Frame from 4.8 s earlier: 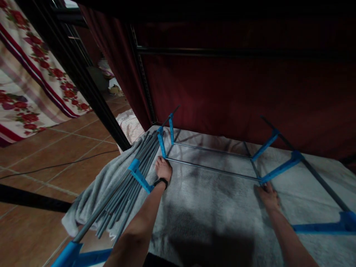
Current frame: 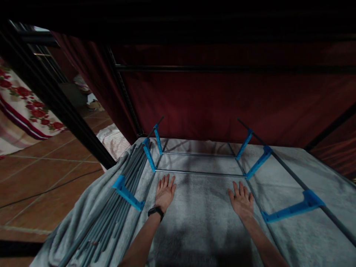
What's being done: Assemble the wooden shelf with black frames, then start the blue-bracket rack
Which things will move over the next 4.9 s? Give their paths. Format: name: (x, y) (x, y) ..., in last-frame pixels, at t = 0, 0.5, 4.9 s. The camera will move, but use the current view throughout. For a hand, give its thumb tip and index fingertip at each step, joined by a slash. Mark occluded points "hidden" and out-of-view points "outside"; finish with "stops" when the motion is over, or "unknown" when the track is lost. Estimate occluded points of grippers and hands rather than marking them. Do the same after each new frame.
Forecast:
left hand: (174, 186)/(174, 178) (175, 187)/(174, 177) (159, 180)/(154, 175)

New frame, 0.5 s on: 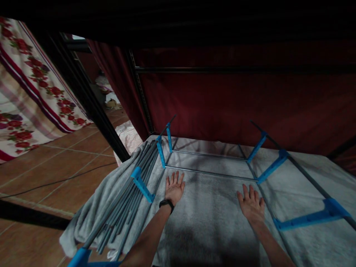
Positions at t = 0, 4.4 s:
left hand: (183, 183)/(183, 174) (169, 175)/(164, 170)

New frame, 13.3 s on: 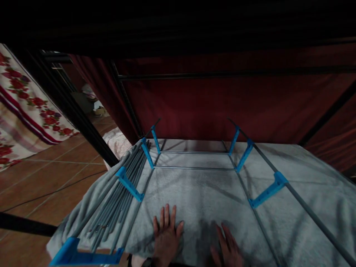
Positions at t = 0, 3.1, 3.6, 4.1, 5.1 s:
left hand: (178, 223)/(175, 209) (154, 170)/(148, 166) (155, 165)/(155, 167) stops

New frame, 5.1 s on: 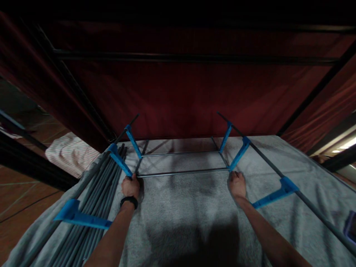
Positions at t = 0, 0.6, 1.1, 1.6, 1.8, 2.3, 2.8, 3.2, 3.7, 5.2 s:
left hand: (135, 175)/(134, 178) (134, 175)/(133, 177) (135, 176)/(134, 178) (135, 175)/(134, 179) (135, 175)/(134, 179) (135, 175)/(133, 178) (153, 196)/(145, 187) (154, 202)/(147, 192) (149, 217)/(141, 206) (131, 201)/(131, 195)
right hand: (233, 178)/(231, 175) (233, 179)/(231, 175) (233, 180)/(232, 176) (233, 179)/(231, 175) (233, 180)/(231, 174) (233, 177)/(232, 175) (219, 193)/(222, 184) (219, 196)/(222, 186) (211, 226)/(210, 210) (233, 180)/(233, 174)

